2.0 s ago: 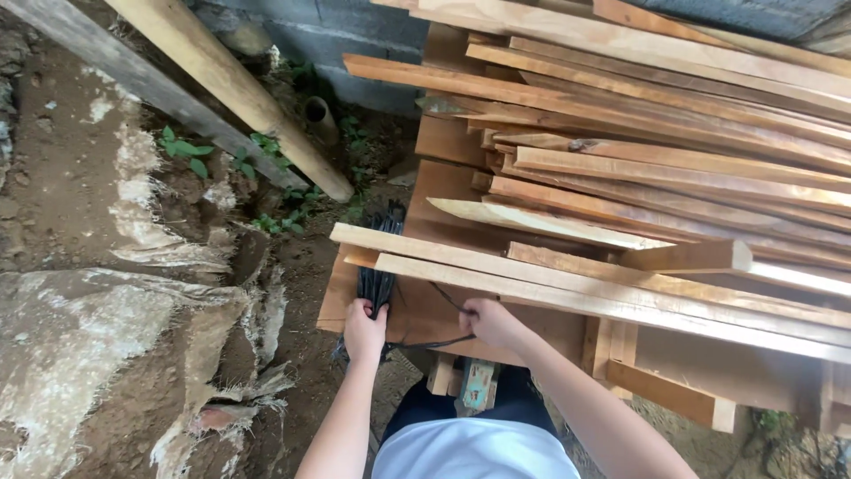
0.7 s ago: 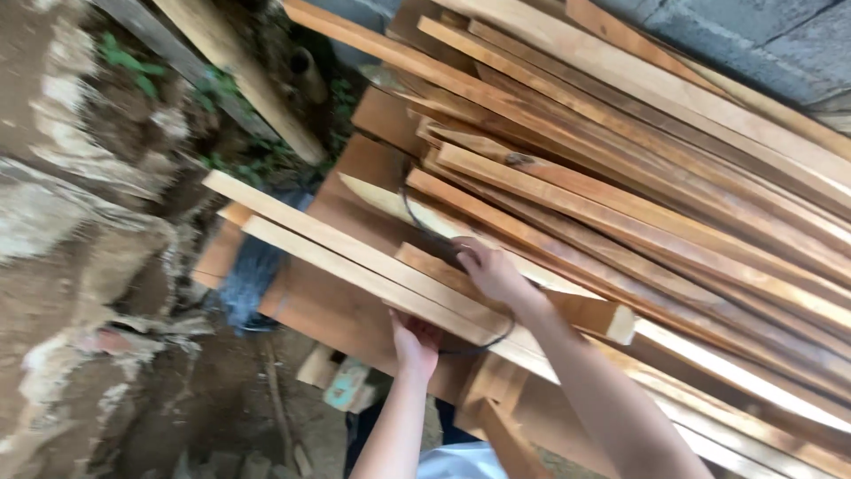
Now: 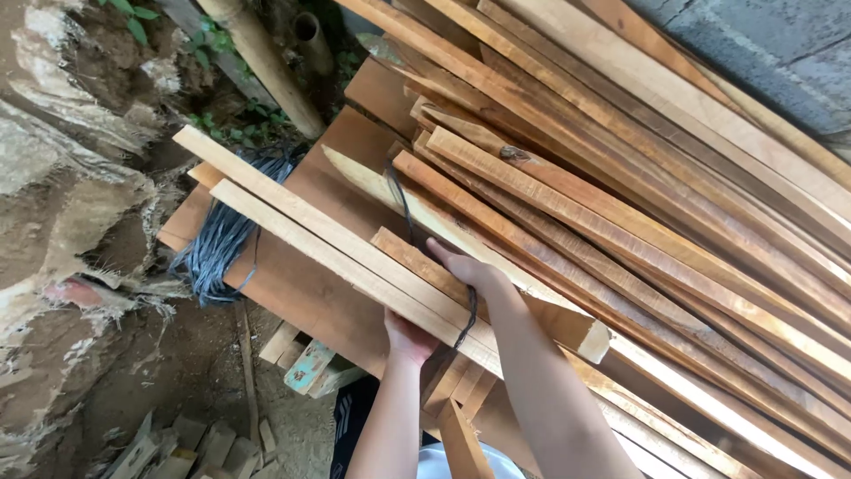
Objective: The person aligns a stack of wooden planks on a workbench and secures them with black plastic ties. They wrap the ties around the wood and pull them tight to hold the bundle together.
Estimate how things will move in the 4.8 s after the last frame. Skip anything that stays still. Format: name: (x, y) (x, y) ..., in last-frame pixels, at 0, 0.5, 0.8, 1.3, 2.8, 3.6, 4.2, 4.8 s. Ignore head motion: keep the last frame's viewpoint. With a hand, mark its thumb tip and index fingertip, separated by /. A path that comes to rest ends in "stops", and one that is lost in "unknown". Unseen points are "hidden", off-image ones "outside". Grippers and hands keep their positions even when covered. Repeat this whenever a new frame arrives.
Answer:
black plastic tie: (472, 303) (466, 327) (459, 350) (446, 328) (484, 280) (467, 311) (467, 313) (493, 290)
left hand: (389, 294)/(417, 282) (408, 318)/(417, 326) (415, 364)/(437, 373) (418, 364)/(428, 357) (501, 273)/(496, 258) (482, 299)/(474, 296) (480, 298)/(473, 300) (484, 298)/(468, 308)
right hand: (430, 239)/(448, 251) (449, 263)/(452, 270) (488, 348)/(471, 329) (493, 305)/(492, 283) (468, 304)/(469, 309) (480, 280)/(481, 284) (484, 311)/(482, 307) (502, 275)/(491, 282)

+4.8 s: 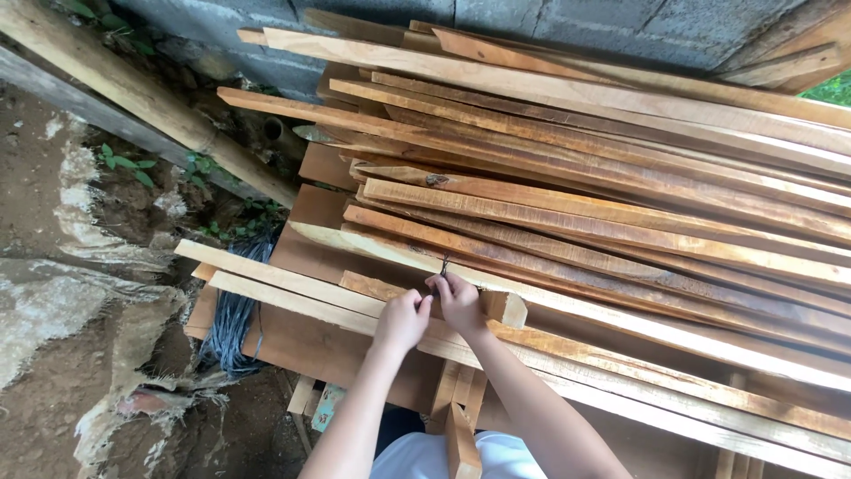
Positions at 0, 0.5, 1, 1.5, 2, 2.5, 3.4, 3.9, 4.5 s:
black plastic tie: (436, 293) (422, 305) (423, 305) (421, 314) (424, 275) (422, 298) (426, 291) (428, 294) (438, 285)
left hand: (431, 302)/(422, 314) (421, 322)/(426, 343) (419, 320)/(425, 336) (414, 286)/(415, 304) (420, 302)/(425, 314) (422, 307)/(422, 323) stops
right hand: (438, 277)/(429, 287) (424, 275)/(418, 287) (424, 277)/(423, 289) (429, 270)/(422, 281) (424, 274)/(423, 285) (421, 283)/(424, 294) (423, 296)/(427, 293) (421, 282)/(428, 285) (425, 296)/(438, 289)

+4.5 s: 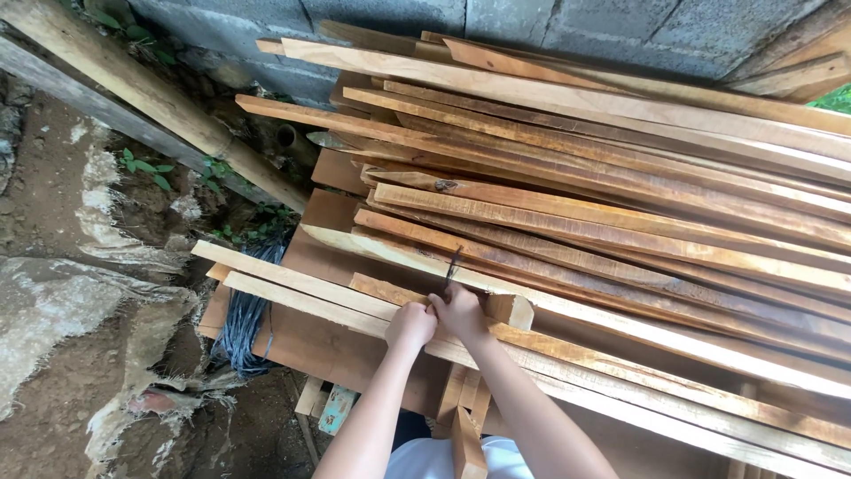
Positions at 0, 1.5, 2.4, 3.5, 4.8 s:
black plastic tie: (444, 290) (429, 316) (433, 322) (431, 315) (433, 312)
left hand: (433, 309)/(430, 322) (432, 313)/(432, 324) (403, 293)/(416, 300) (422, 301)/(418, 293) (432, 298)/(430, 296)
right hand: (431, 300)/(444, 294) (430, 279)/(430, 287) (436, 285)/(438, 282) (440, 289)/(435, 296) (443, 307)/(439, 298)

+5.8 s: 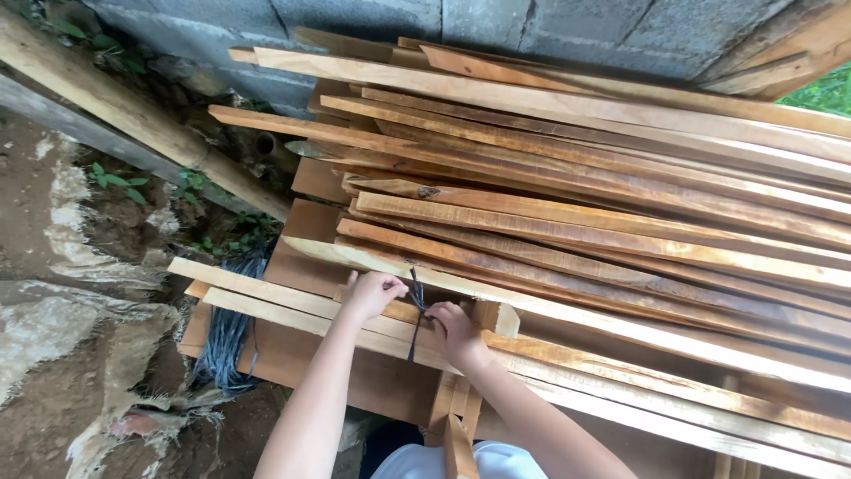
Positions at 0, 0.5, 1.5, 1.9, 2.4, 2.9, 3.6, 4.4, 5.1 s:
black plastic tie: (419, 317) (418, 288) (416, 309) stops
black plastic tie: hidden hidden hidden hidden hidden (235, 344) (236, 379) (466, 436) (689, 473)
bundle of long wooden planks: (620, 394) (620, 394) (617, 391) (593, 376) stops
left hand: (404, 288)/(404, 293) (419, 305)/(410, 301) (408, 335)/(399, 309) (329, 355)/(333, 351) (196, 342)/(199, 336) (223, 342)/(218, 337) (227, 354)/(240, 353) (423, 468)/(432, 461) outside/(606, 445)
right hand: (437, 319)/(426, 317) (417, 290)/(416, 295) (428, 321)/(425, 307) (333, 330)/(328, 326) (216, 341)/(227, 339) (246, 339)/(244, 334) (224, 405)/(229, 414) (465, 409)/(452, 397) (705, 461)/(676, 454)

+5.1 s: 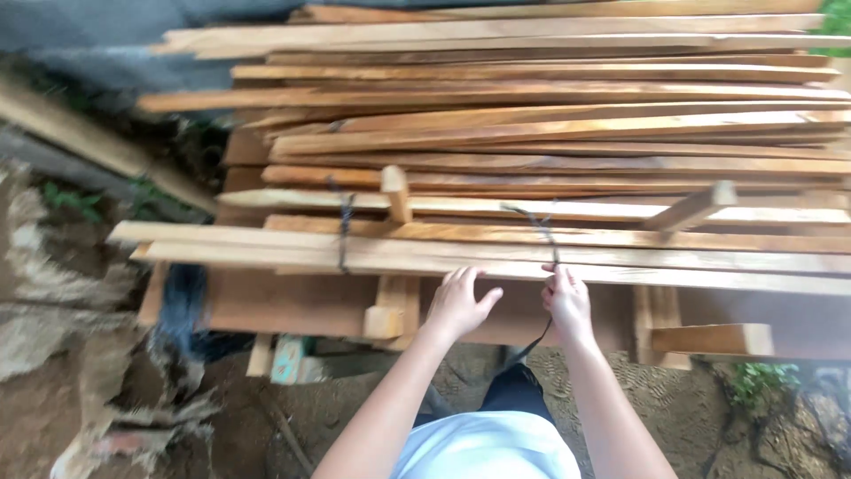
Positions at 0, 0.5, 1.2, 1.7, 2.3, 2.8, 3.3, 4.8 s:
black plastic tie: (553, 279) (568, 218) (562, 215) (580, 215) (609, 269) (604, 278) (566, 262) (557, 293)
left hand: (497, 292)/(483, 274) (540, 287)/(540, 226) (540, 283)/(541, 225) (540, 285)/(539, 231) (590, 223)/(553, 240) (590, 227)/(558, 229) (586, 272)/(583, 273) (563, 291)/(562, 290)
right hand: (562, 264)/(542, 268) (574, 231)/(572, 232) (572, 226)/(570, 227) (589, 230)/(583, 231) (615, 238)/(580, 264) (599, 248)/(568, 278) (557, 289)/(556, 286) (563, 304)/(551, 296)

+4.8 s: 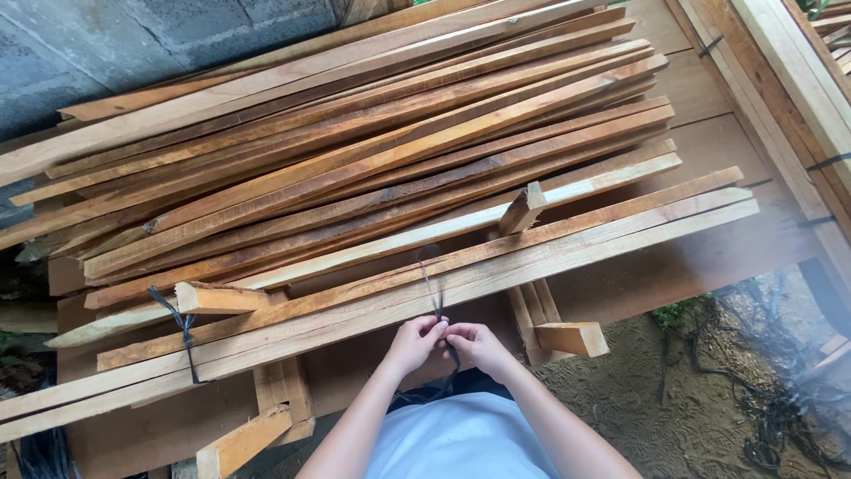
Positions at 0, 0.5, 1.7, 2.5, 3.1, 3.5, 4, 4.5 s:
black plastic tie: (443, 329) (450, 320) (445, 354) (452, 349) (448, 245) (449, 258) (459, 256) (461, 297)
left hand: (447, 327)/(449, 323) (454, 348)/(453, 358) (441, 268)/(428, 278) (443, 262)/(439, 271) (445, 236)/(444, 238) (437, 231)/(443, 230) (448, 254)/(452, 260) (448, 245)/(447, 244)
right hand: (451, 340)/(438, 334) (447, 312)/(438, 309) (452, 305)/(449, 310) (450, 313)/(442, 318) (468, 299)/(471, 293) (450, 254)/(445, 253) (464, 256)/(464, 253) (478, 340)/(476, 354)

